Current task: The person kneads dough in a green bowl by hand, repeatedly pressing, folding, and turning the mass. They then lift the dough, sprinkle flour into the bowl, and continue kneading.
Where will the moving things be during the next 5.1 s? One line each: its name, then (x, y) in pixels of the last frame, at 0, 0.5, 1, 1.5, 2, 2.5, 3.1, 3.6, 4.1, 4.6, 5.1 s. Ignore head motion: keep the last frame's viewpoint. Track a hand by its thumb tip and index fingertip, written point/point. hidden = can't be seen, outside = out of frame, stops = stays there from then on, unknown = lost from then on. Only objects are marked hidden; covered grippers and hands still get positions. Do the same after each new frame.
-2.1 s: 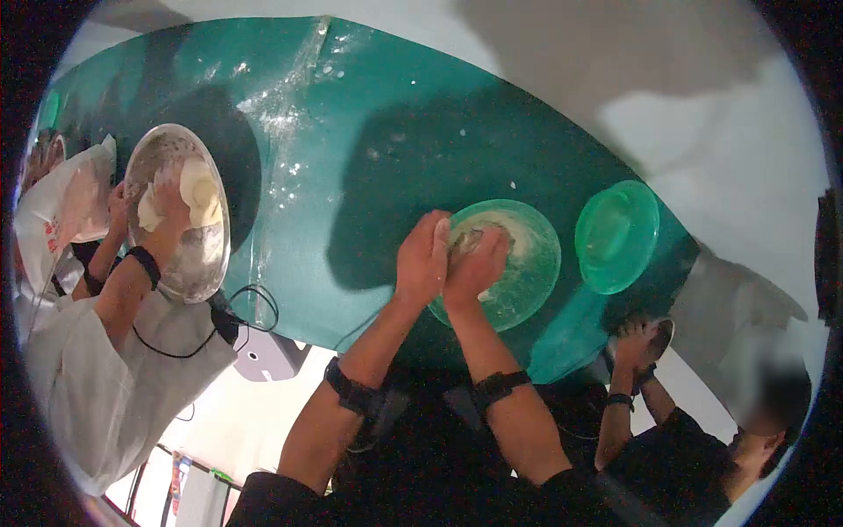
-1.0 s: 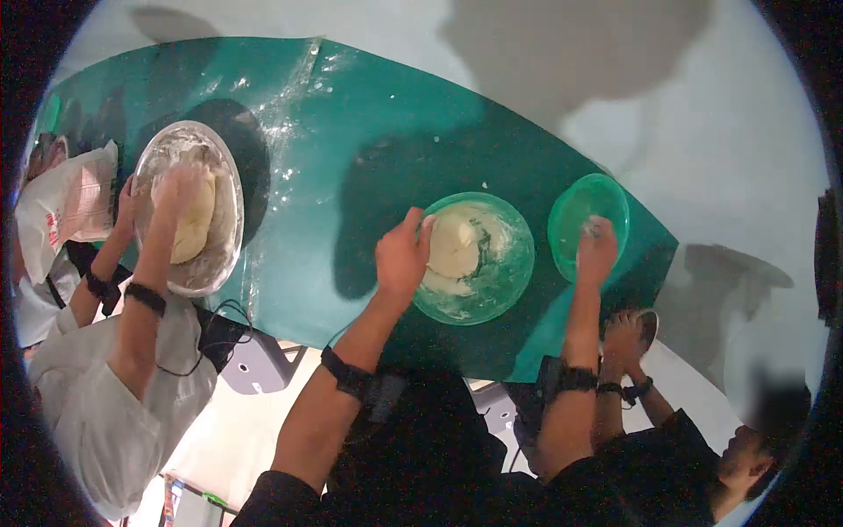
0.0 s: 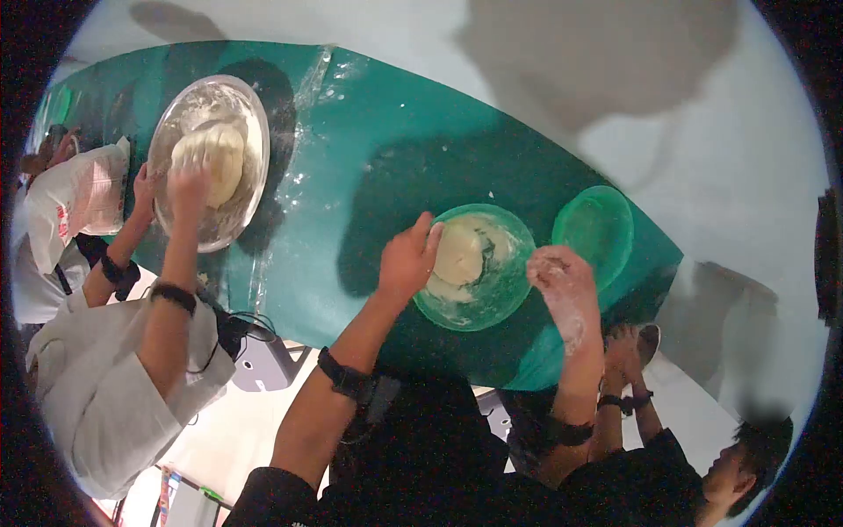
small pale dough ball: (458, 254) (458, 254) (455, 252) (462, 252) (450, 275) (488, 267) (491, 253) (491, 253) (485, 260) (476, 264) (468, 270)
floury green plastic mixing bowl: (473, 267) (473, 268) (472, 265) (477, 264) (479, 264) (483, 262) (489, 256) (483, 263) stops
left hand: (439, 227)/(428, 226) (439, 227)/(429, 225) (440, 226)/(430, 227) (441, 227)/(432, 229) (440, 225)/(430, 232) (442, 224)/(433, 234) (439, 232)/(432, 243) (437, 234)/(428, 245) (437, 235)/(429, 243) (436, 235)/(427, 243) (432, 231)/(422, 238)
right hand: (540, 264)/(535, 253) (492, 283)/(491, 245) (469, 275)/(466, 246) (480, 259)/(488, 239) (443, 267)/(446, 251) (437, 266)/(442, 245) (489, 293)/(496, 281) (456, 287)/(450, 277) (475, 310)/(480, 279) (457, 301)/(479, 261) (472, 279)/(483, 251)

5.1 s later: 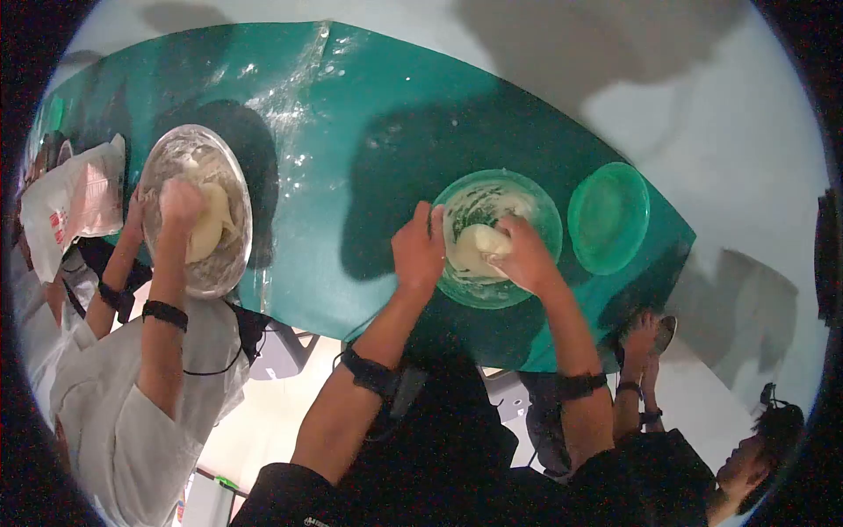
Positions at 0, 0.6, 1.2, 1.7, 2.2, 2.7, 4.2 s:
small pale dough ball: (482, 250) (465, 252) (487, 228) (466, 223) (492, 256) (469, 216) (468, 233)
left hand: (443, 209)/(433, 218) (453, 192)/(438, 199) (452, 192)/(438, 201) (453, 193)/(437, 200) (457, 191)/(442, 200) (458, 194)/(443, 202) (466, 198)/(449, 196)
right hand: (486, 260)/(498, 230) (453, 266)/(469, 240) (454, 207)/(467, 197) (471, 220)/(482, 214) (441, 238)/(448, 211) (498, 191)/(509, 190) (483, 200)/(495, 195)

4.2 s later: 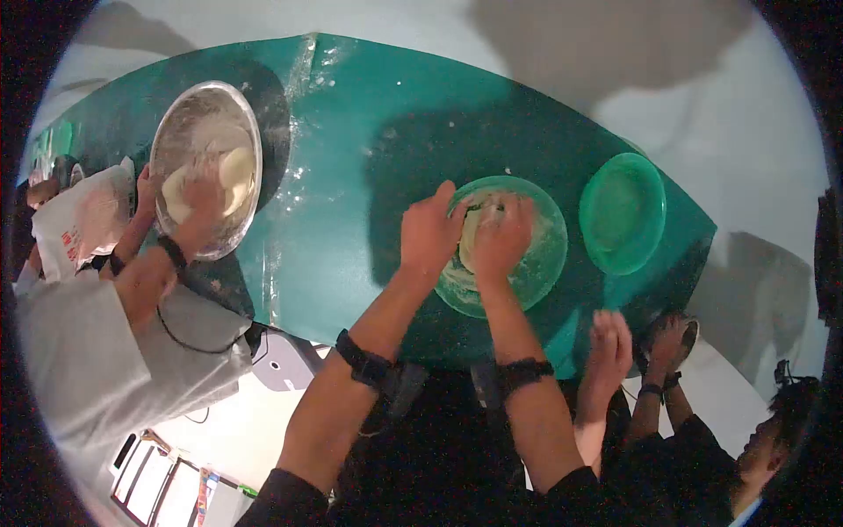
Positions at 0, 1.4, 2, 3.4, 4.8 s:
small pale dough ball: (476, 238) (494, 252) (478, 238) (580, 353) (580, 353)
floury green plastic mixing bowl: (498, 246) (499, 250) (505, 248) (476, 244) (478, 250)
left hand: (466, 202)/(448, 201) (465, 190)/(459, 199) (440, 230)/(439, 244) (342, 291)/(345, 294) (312, 314)/(316, 317)
right hand: (486, 203)/(498, 197) (459, 229)/(475, 221) (472, 281)/(485, 263) (444, 296)/(453, 283) (494, 350)/(497, 324)

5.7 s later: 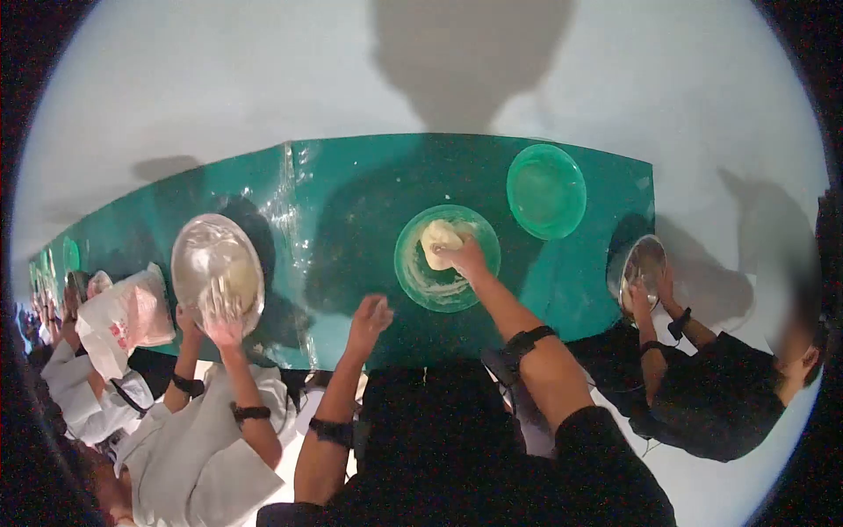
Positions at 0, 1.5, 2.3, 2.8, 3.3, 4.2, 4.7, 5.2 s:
small pale dough ball: (441, 244) (451, 267) (442, 254) (437, 253) (443, 252) (439, 261) (411, 287) (416, 300)
floury green plastic mixing bowl: (448, 258) (443, 256) (439, 251) (440, 246) (441, 244) (437, 244) (419, 270) (423, 286)
left hand: (382, 302)/(386, 303) (422, 218)/(412, 219) (398, 223)/(394, 233) (402, 223)/(396, 234) (404, 228)/(400, 238) (414, 221)/(402, 230) (385, 258)/(382, 267) (389, 302)/(383, 295)
right hand: (431, 249)/(448, 235) (460, 280)/(452, 260) (440, 272)/(448, 244) (414, 250)/(422, 241) (405, 237)/(416, 226) (406, 251)/(420, 236) (417, 295)/(415, 270) (436, 313)/(439, 285)

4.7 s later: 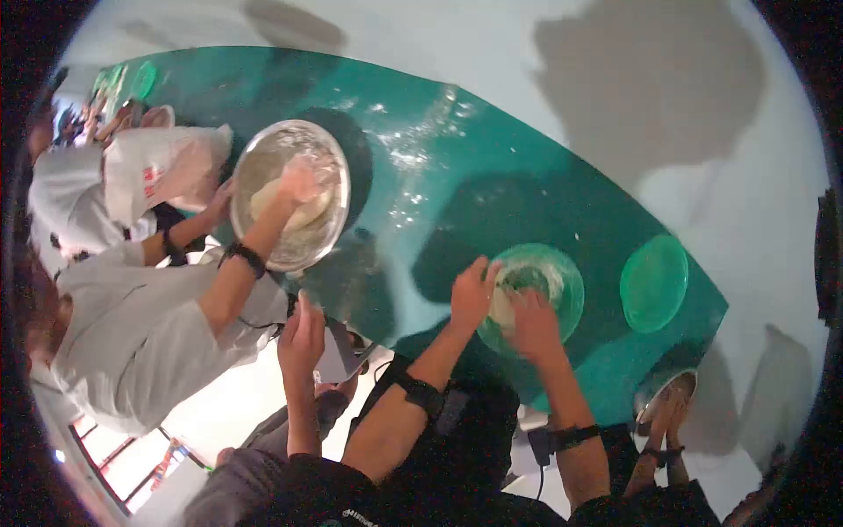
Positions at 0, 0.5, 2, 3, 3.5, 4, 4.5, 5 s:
small pale dough ball: (503, 306) (513, 326) (401, 325) (193, 451) hidden hidden hidden hidden
floury green plastic mixing bowl: (529, 299) (516, 317) (516, 328) (507, 311) (504, 299) (512, 291) (510, 314) (504, 314)
left hand: (498, 265)/(487, 270) (469, 304)/(464, 293) (379, 305)/(377, 296) (453, 317)/(450, 315) (460, 317)/(455, 312) (466, 309)/(460, 303) (435, 305)/(439, 306) (380, 320)/(383, 320)
right hand: (505, 317)/(517, 292) (515, 346)/(532, 320) (409, 349)/(415, 335) (524, 297)/(528, 285) (507, 342)/(504, 333) (477, 320)/(482, 304) (529, 317)/(526, 311) (512, 326)/(513, 316)

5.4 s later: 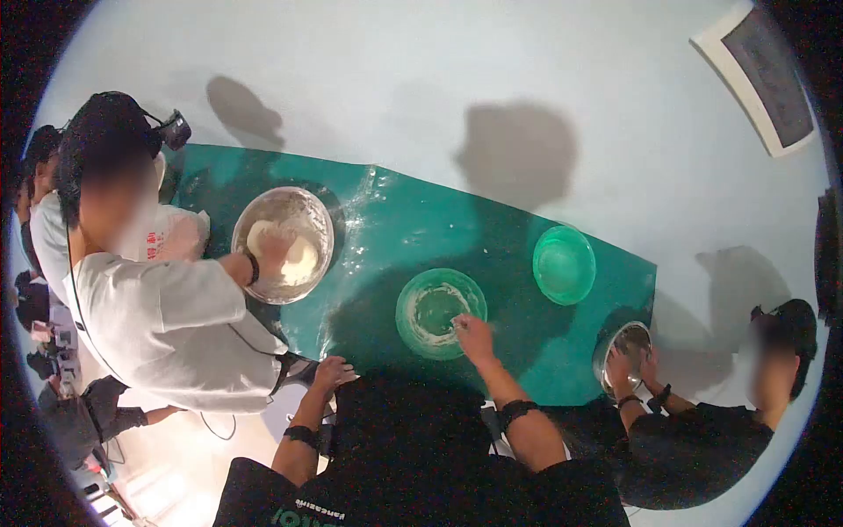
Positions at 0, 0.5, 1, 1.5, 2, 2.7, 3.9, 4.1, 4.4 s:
floury green plastic mixing bowl: (441, 314) (454, 318) (441, 305) (448, 298) (448, 305) (446, 308) (447, 298) stops
left hand: (338, 359)/(344, 359) (374, 343)/(377, 345) (404, 321)/(398, 312) (410, 321)/(405, 312) (411, 326)/(405, 320) (409, 324)/(404, 327) (418, 328)/(411, 331) (419, 325)/(407, 326) (419, 320)/(406, 323)
right hand: (456, 327)/(457, 318) (440, 317)/(450, 295) (452, 346)/(445, 333) (423, 325)/(418, 305) (458, 337)/(459, 324) (455, 341)/(454, 329) (469, 327)/(460, 321) (465, 319)/(465, 315) (432, 332)/(428, 327)

